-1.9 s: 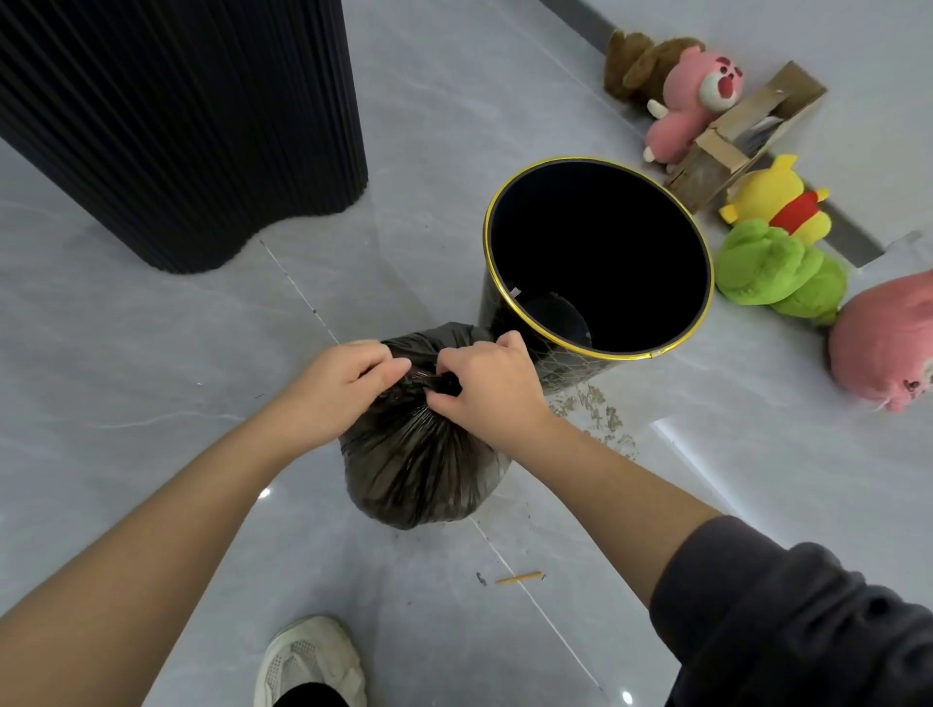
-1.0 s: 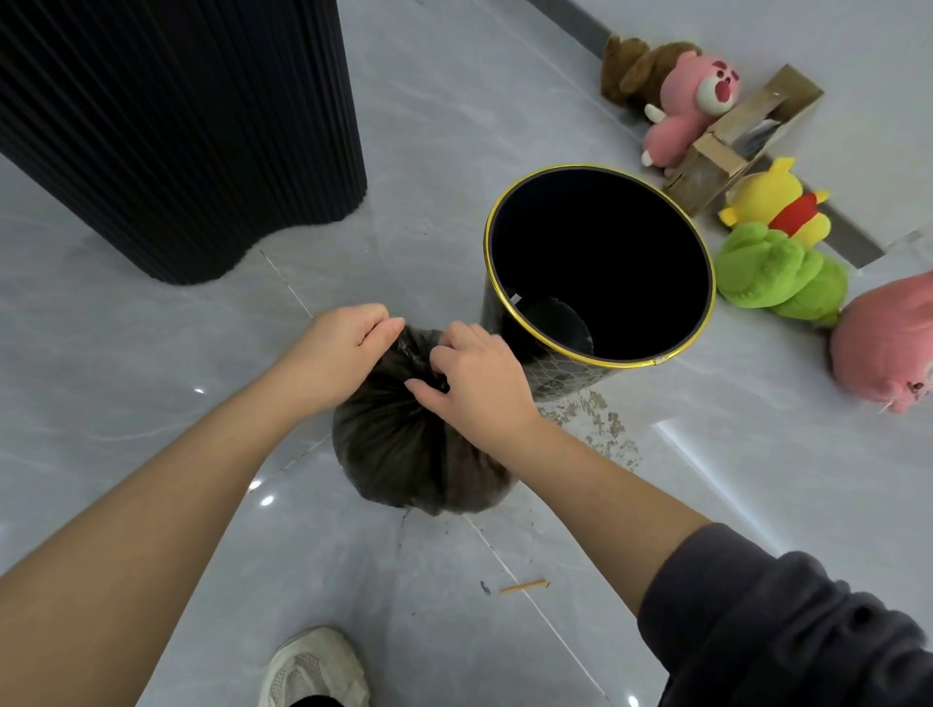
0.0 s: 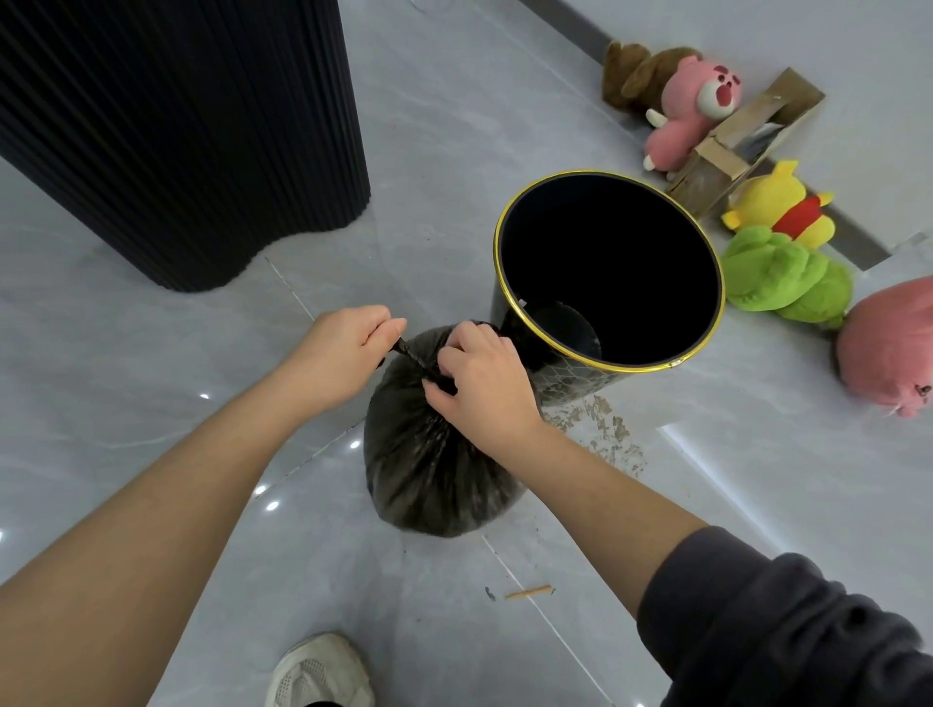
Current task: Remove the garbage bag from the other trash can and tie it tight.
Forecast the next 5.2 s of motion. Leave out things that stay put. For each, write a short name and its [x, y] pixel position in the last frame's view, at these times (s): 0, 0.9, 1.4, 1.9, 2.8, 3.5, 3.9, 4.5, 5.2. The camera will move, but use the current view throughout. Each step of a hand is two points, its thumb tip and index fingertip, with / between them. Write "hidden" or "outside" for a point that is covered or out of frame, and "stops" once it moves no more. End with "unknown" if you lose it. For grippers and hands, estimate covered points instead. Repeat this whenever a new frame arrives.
black garbage bag: [439, 434] [411, 441] [426, 431] [406, 433] [421, 422] [431, 423] [414, 414] [421, 425] [419, 428]
left hand: [400, 319]/[371, 349] [393, 323]/[361, 354] [387, 328]/[356, 360] [384, 327]/[352, 360] [419, 419]/[393, 433] [436, 412]/[434, 437] [445, 435]/[444, 458] [390, 401]/[402, 398] [439, 337]/[446, 343]
right hand: [426, 382]/[450, 382] [399, 383]/[425, 382] [394, 386]/[408, 365] [409, 380]/[416, 368] [442, 379]/[418, 374] [463, 373]/[439, 382] [455, 363]/[437, 357] [450, 390]/[429, 398] [457, 414]/[443, 413]

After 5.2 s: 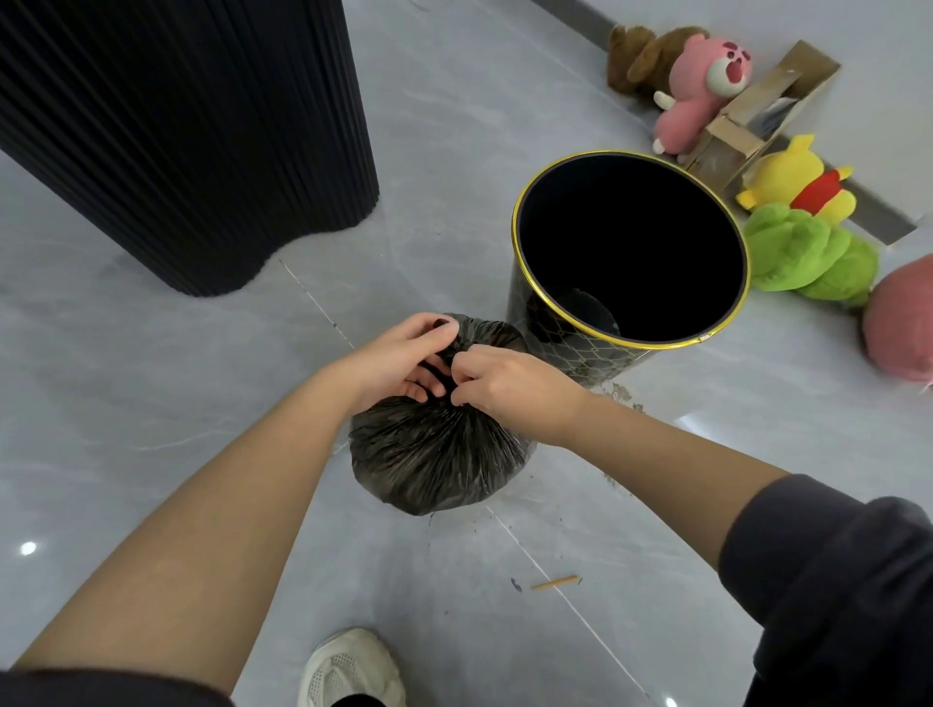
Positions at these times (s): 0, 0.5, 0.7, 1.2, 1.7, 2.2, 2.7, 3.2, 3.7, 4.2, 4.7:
black garbage bag: [440, 418] [447, 417] [442, 419] [444, 415] [441, 413] [437, 413] [437, 413] [431, 415] [412, 419] stops
left hand: [457, 326]/[463, 333] [459, 351]/[464, 366] [466, 351]/[468, 372] [432, 361]/[436, 351] [433, 358]/[436, 355] [435, 349]/[433, 369] [409, 344]/[394, 342] [443, 371]/[444, 367] [424, 364]/[432, 362] [426, 360]/[433, 362] [433, 365]/[437, 366]
right hand: [478, 404]/[464, 403] [476, 398]/[461, 399] [475, 404]/[461, 406] [458, 381]/[443, 377] [465, 368]/[450, 352] [458, 368]/[444, 357] [454, 362]/[442, 357] [459, 363]/[450, 359] [437, 366]/[437, 373] [447, 358]/[434, 373] [446, 361]/[437, 363]

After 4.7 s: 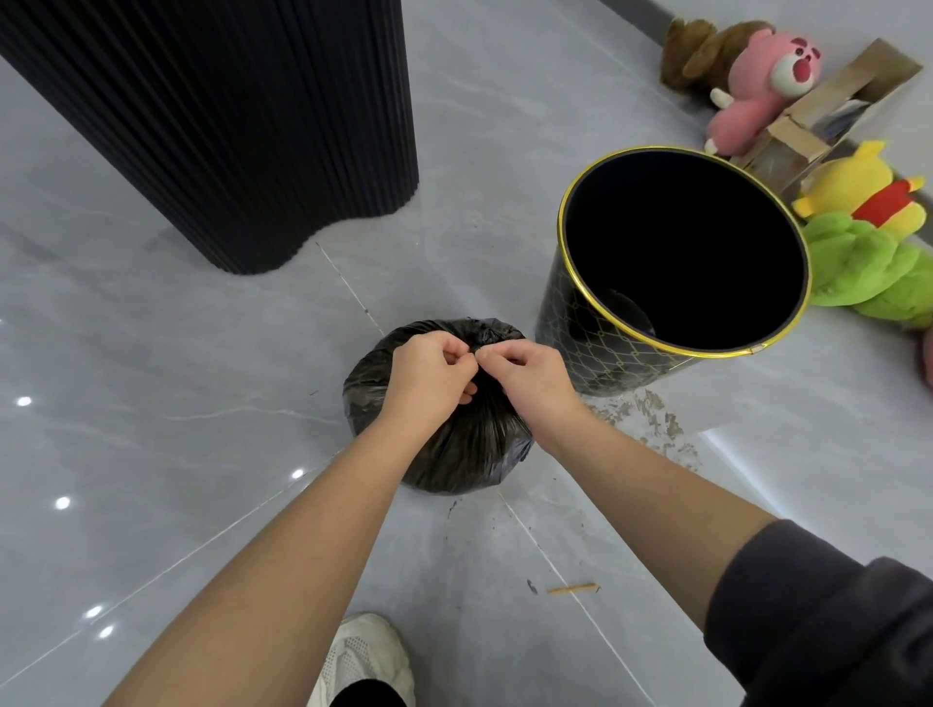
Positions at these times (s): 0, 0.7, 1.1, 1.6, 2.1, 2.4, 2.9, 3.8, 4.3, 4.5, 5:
black garbage bag: [442, 407] [440, 404] [436, 401] [449, 393] [431, 372] [435, 381] [413, 390] hidden hidden hidden hidden
left hand: [467, 357]/[470, 359] [465, 359]/[470, 358] [459, 356]/[462, 353] [440, 371]/[436, 359] [413, 328]/[411, 327] [433, 368]/[413, 356] [329, 349]/[333, 340] unknown
right hand: [480, 354]/[471, 356] [485, 377]/[493, 377] [478, 373]/[483, 355] [506, 350]/[504, 346] [467, 349]/[484, 346] [475, 372]/[491, 360] [478, 335]/[476, 331] unknown

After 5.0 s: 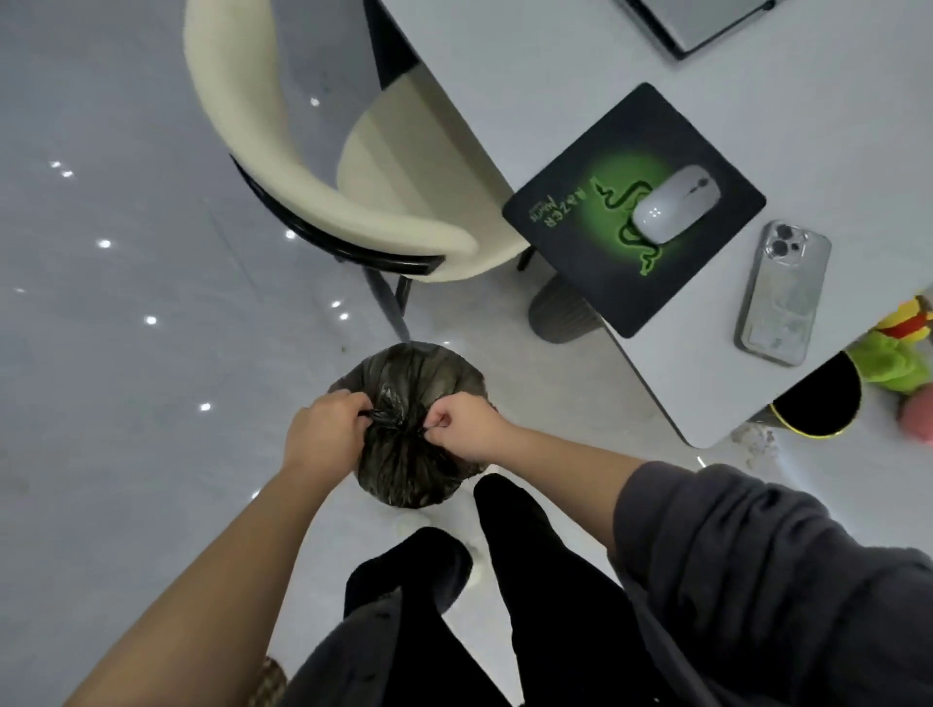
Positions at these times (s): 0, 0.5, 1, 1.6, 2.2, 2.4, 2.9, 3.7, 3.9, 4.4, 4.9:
black garbage bag: [411, 424] [96, 320] outside outside outside outside outside outside outside outside outside
left hand: [361, 410]/[367, 409] [67, 286]/[81, 286] outside outside outside outside outside outside outside outside outside
right hand: [426, 434]/[424, 432] [133, 305]/[127, 307] outside outside outside outside outside outside outside outside outside

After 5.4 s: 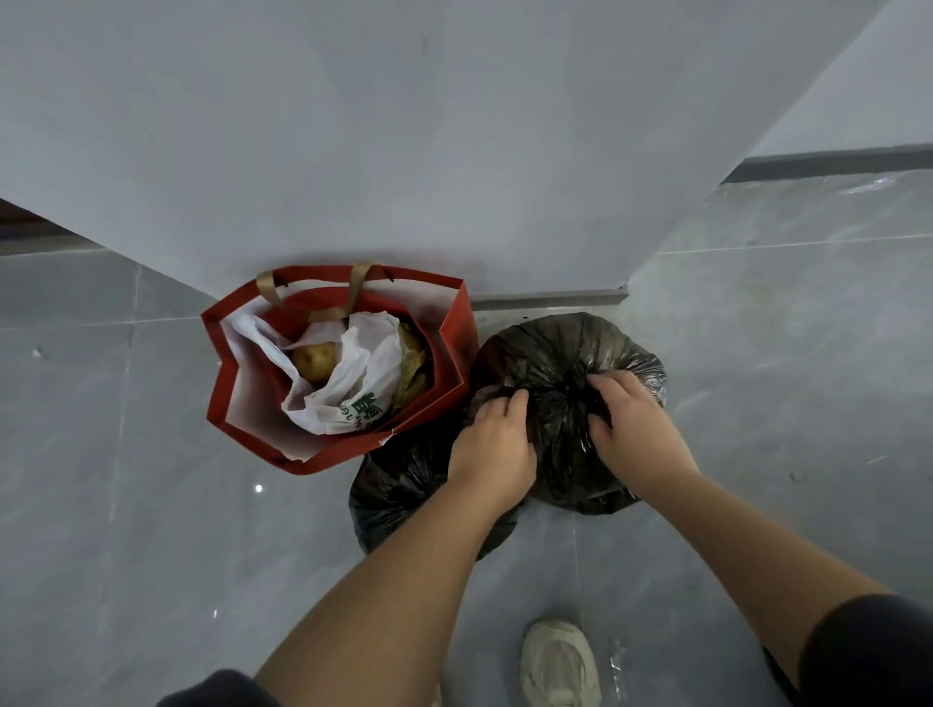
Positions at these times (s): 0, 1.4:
left hand: [531, 435]/[524, 384] [444, 570]/[462, 494]
right hand: [594, 412]/[590, 376] [534, 496]/[537, 432]

